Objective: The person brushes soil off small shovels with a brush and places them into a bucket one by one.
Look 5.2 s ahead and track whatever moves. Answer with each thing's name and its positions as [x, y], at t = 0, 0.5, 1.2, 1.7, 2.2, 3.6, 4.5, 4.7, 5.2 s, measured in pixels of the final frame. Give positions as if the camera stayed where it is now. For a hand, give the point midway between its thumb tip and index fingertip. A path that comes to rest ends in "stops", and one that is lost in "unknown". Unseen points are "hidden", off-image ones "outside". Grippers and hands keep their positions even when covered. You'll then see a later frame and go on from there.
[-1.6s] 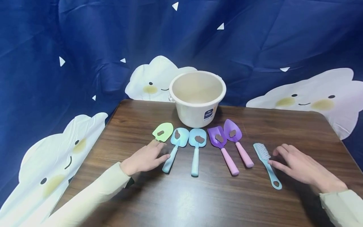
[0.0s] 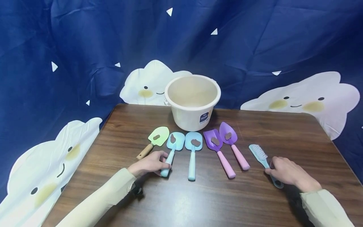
light blue scrub brush: [265, 165] [266, 162] [268, 155] [264, 144] [242, 138] [186, 143] stops
right hand: [273, 169] [273, 166] [275, 160] [270, 152] [250, 144] [195, 143] [191, 141] stops

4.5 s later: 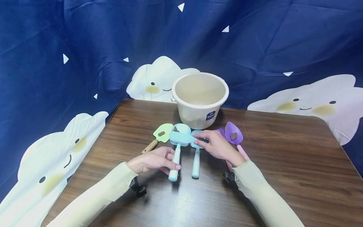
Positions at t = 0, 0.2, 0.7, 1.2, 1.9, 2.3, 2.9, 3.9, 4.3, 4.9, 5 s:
light blue scrub brush: [189, 140] [190, 139] [190, 139] [190, 139] [191, 137] [191, 135] [192, 131] [195, 125] [194, 126] [191, 140] [191, 140]
right hand: [197, 139] [197, 140] [198, 139] [197, 139] [198, 137] [198, 135] [200, 131] [202, 126] [203, 129] [199, 140] [199, 140]

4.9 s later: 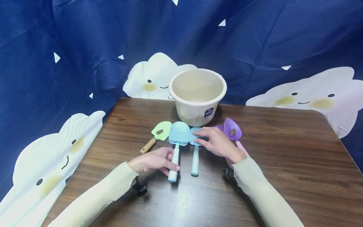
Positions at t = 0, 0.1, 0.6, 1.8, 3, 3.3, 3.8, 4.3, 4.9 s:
light blue scrub brush: [189, 137] [189, 138] [191, 131] [188, 136] [191, 127] [194, 123] [190, 131] [188, 136] [190, 130]
right hand: [198, 138] [197, 137] [200, 131] [197, 136] [199, 128] [201, 126] [199, 132] [197, 137] [198, 131]

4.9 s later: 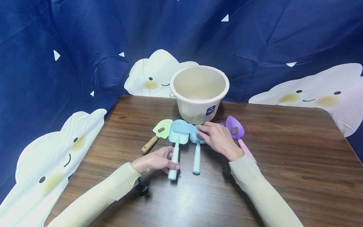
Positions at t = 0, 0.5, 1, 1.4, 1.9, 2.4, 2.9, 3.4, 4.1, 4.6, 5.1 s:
light blue scrub brush: [192, 129] [193, 124] [189, 134] [189, 138] [189, 134] [193, 126] [190, 130] [188, 137] [189, 131] [192, 127] [196, 122]
right hand: [200, 130] [201, 125] [198, 135] [197, 139] [198, 135] [201, 128] [198, 132] [196, 138] [198, 133] [200, 129] [204, 124]

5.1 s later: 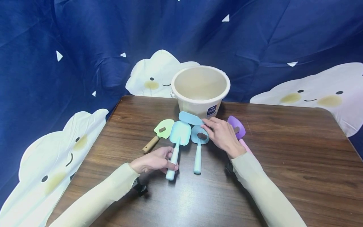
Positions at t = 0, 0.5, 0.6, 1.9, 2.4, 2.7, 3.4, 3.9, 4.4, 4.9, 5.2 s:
light blue shovel: [178, 146] [174, 143] [174, 143] [171, 140] [175, 142] [174, 142] [176, 146] [172, 140] [173, 142] stops
light blue scrub brush: [197, 122] [201, 124] [201, 124] [189, 133] [185, 135] [184, 134] [193, 123] [188, 130] [187, 137] [190, 133] [196, 125]
left hand: [182, 164] [180, 160] [179, 160] [178, 151] [182, 155] [181, 157] [181, 162] [180, 155] [181, 155] [179, 157] [179, 159]
right hand: [205, 124] [208, 126] [209, 126] [198, 135] [194, 137] [193, 135] [200, 125] [198, 133] [197, 138] [199, 134] [204, 127]

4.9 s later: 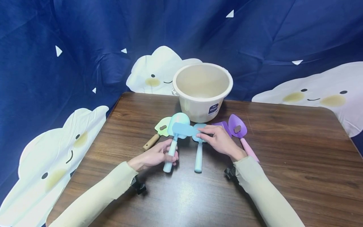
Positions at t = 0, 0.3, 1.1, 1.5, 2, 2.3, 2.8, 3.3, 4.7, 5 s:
light blue scrub brush: [192, 131] [197, 123] [185, 135] [188, 131] [192, 125] [195, 122] [191, 129] [190, 135] [188, 131] [184, 135]
right hand: [201, 133] [206, 126] [195, 136] [197, 133] [200, 128] [204, 125] [201, 132] [200, 138] [197, 134] [194, 137]

